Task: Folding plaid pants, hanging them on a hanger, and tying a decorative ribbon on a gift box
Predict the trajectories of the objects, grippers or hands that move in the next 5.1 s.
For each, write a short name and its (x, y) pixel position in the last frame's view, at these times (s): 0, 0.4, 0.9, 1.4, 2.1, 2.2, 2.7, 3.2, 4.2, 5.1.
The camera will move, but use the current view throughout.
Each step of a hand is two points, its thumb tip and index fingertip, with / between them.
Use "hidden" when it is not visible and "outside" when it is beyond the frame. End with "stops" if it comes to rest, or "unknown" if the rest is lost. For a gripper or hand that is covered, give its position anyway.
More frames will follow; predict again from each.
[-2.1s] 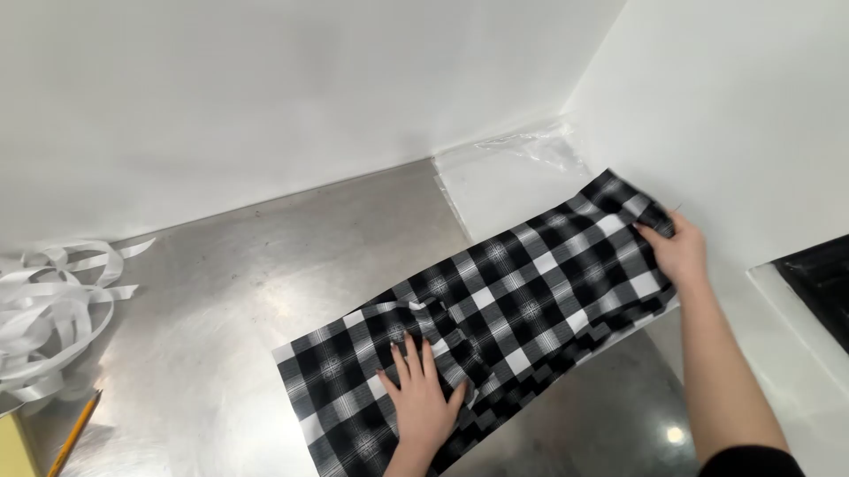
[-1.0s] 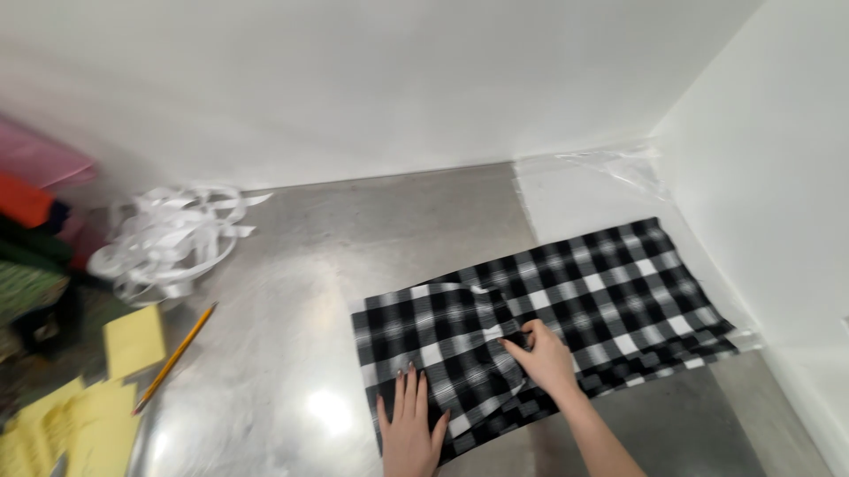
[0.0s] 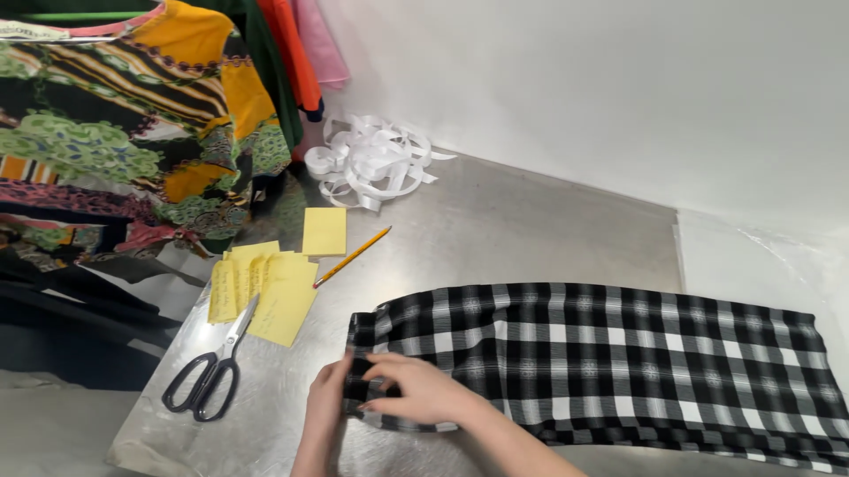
black and white plaid pants: (584, 360) (580, 365) (568, 360) (580, 356) (595, 363) (574, 361) (558, 356) (562, 345) (555, 362) (564, 354)
left hand: (350, 350)/(359, 364) (349, 346)/(338, 351) (418, 335)/(399, 303) (403, 331)/(392, 300) (405, 333)/(391, 299) (406, 334)/(391, 300) (407, 328)/(391, 295) (407, 327)/(392, 295) (409, 328)/(386, 297) (503, 336)/(488, 299)
right hand: (366, 408)/(364, 384) (499, 355)/(510, 327) (445, 367)/(459, 328) (511, 358)/(529, 321) (530, 330)/(553, 302) (446, 347)/(458, 310) (595, 367)/(624, 351) (516, 375)/(536, 344) (645, 390)/(671, 372) (617, 326)/(631, 300)

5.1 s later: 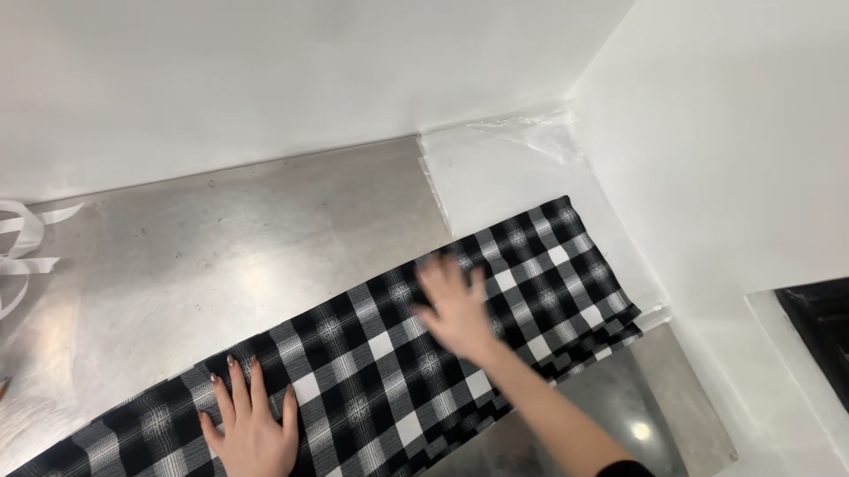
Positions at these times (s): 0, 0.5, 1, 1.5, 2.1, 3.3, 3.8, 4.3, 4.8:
black and white plaid pants: (365, 371) (363, 374) (348, 385) (398, 363) (383, 374) (349, 422) (349, 389) (341, 399) (347, 408)
left hand: (291, 391)/(253, 359) (291, 390)/(254, 358) (300, 381)/(265, 353) (282, 395)/(251, 371) outside/(58, 447) outside outside outside outside
right hand: (409, 306)/(417, 266) (525, 266)/(542, 240) (586, 284)/(607, 269) (499, 309)/(503, 278) (367, 289)/(360, 268) (489, 432)/(475, 412) outside (587, 332)/(605, 339) (646, 369)/(646, 367)

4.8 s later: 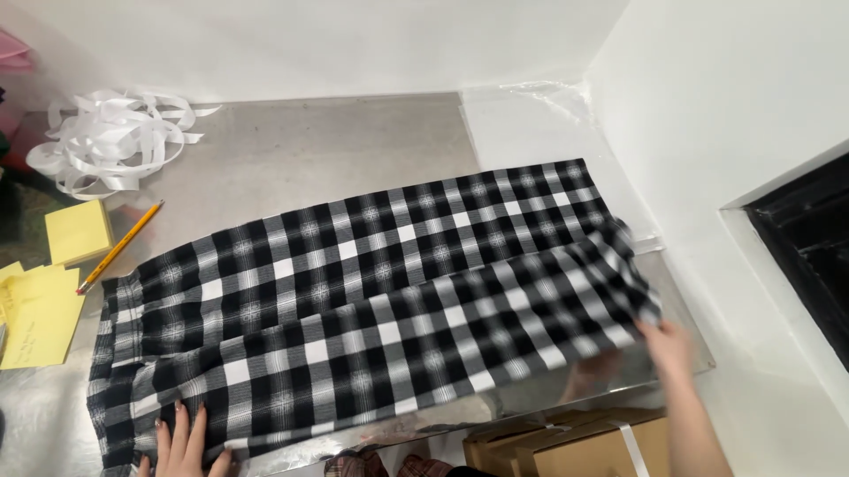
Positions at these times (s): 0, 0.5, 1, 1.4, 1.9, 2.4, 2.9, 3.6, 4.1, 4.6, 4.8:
black and white plaid pants: (371, 305) (390, 324) (400, 319) (404, 323) (378, 327) (349, 323) (344, 304) (374, 302) (371, 287) (362, 313) (349, 322)
left hand: (231, 451)/(201, 406) (217, 424)/(207, 414) (180, 321)/(171, 295) (173, 314)/(156, 300) (158, 313)/(148, 314) (139, 274)/(130, 264) (247, 295)/(215, 271) (347, 270)/(326, 244) (349, 273)/(329, 245) (246, 354)/(216, 326) (214, 400)/(178, 378)
right hand: (638, 323)/(639, 325) (631, 334)/(672, 320) (507, 236)/(512, 218) (490, 213)/(482, 190) (506, 197)/(511, 200) (492, 189)/(502, 178) (588, 258)/(622, 256) (609, 232)/(619, 235) (591, 184)/(621, 167) (524, 252)/(542, 233) (486, 298)/(493, 271)

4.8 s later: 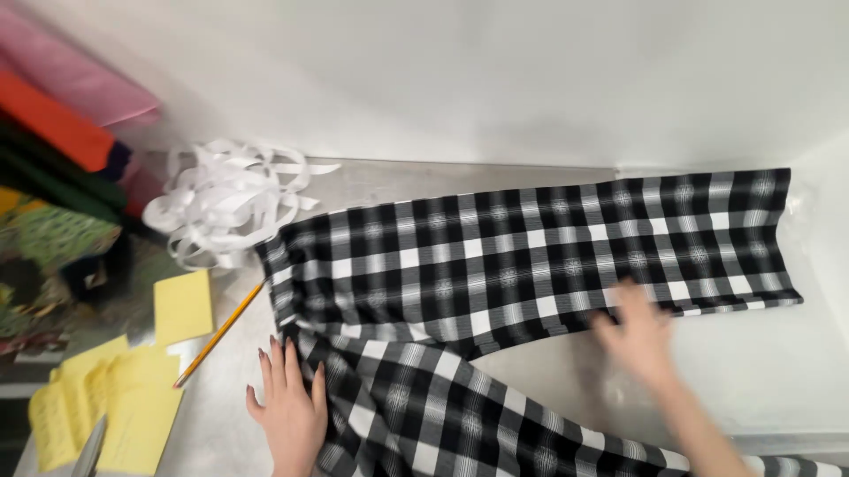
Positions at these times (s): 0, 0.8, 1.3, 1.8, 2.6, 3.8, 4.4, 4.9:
black and white plaid pants: (451, 318) (470, 327) (457, 334) (460, 334) (424, 334) (443, 307) (429, 323) (425, 365)
yellow pencil: (220, 334) (220, 334) (220, 334) (220, 334) (249, 299) (265, 292) stops
left hand: (320, 371)/(290, 343) (298, 398)/(297, 395) (222, 408)/(197, 404) (290, 392)/(261, 364) (294, 403)/(264, 374) (288, 407)/(266, 385) (269, 422)/(264, 438) (230, 405)/(249, 436)
right hand: (598, 318)/(609, 289) (440, 472)/(448, 473) (428, 466)/(430, 439) (643, 424)/(682, 423) (285, 302)/(278, 280) (302, 260)/(306, 237) (295, 256)/(303, 245) (331, 293)/(328, 291)

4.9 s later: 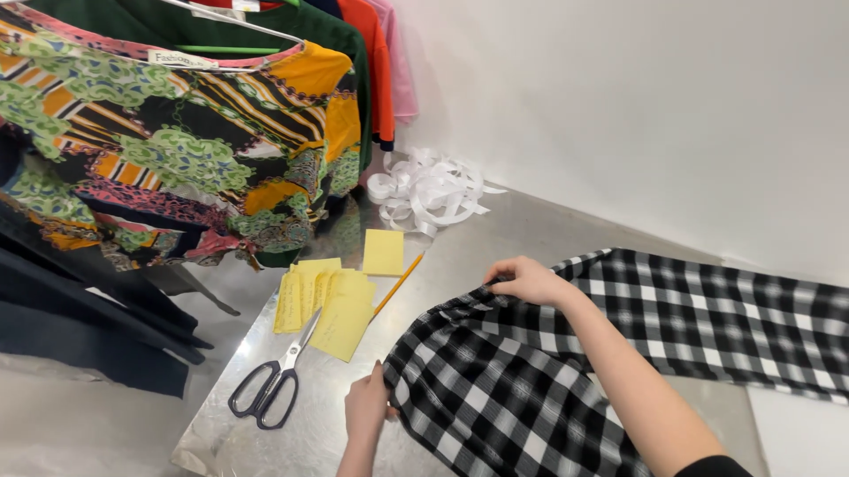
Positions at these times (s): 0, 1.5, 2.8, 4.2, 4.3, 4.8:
black and white plaid pants: (564, 364) (589, 419) hidden hidden hidden outside
left hand: (378, 364)/(387, 395) (373, 382)/(382, 389) unknown
right hand: (490, 289)/(485, 289) (572, 365)/(562, 357) outside unknown

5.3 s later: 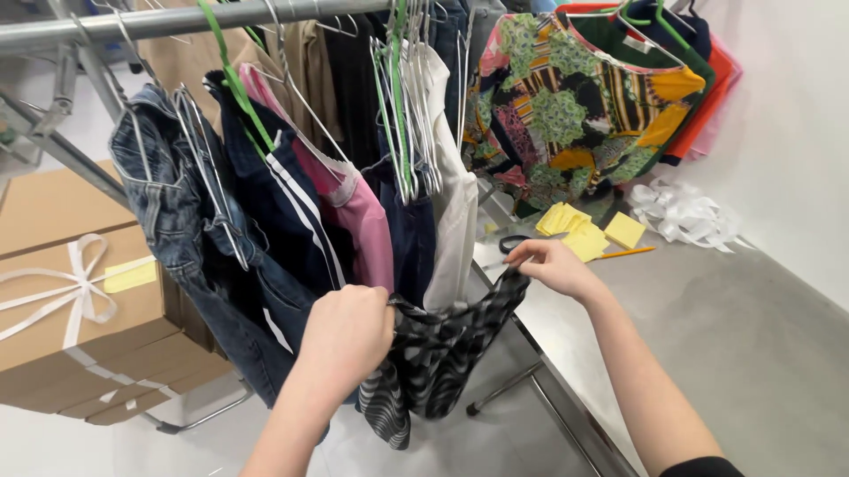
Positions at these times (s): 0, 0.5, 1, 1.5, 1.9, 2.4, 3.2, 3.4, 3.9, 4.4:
black and white plaid pants: (438, 344) (417, 359) (403, 354) (410, 343) (397, 352) (350, 409) (398, 470) outside (414, 469) (404, 468)
silver wire hanger: (463, 86) (459, 73) (483, 89) (513, 83) (588, 185) (584, 432) outside outside outside outside
left hand: (383, 308)/(370, 323) (393, 293)/(388, 311) (381, 292)/(377, 308) (380, 290)/(377, 309) (377, 287)/(370, 297) (358, 317)/(348, 331) (392, 367)/(385, 386) (393, 375)/(387, 395) (399, 369)/(392, 382) (397, 370)/(391, 383)
right hand: (525, 269)/(507, 265) (449, 107)/(465, 111) (500, 95)/(490, 105) (543, 95)/(522, 101) (668, 241)/(647, 236) outside outside outside outside outside

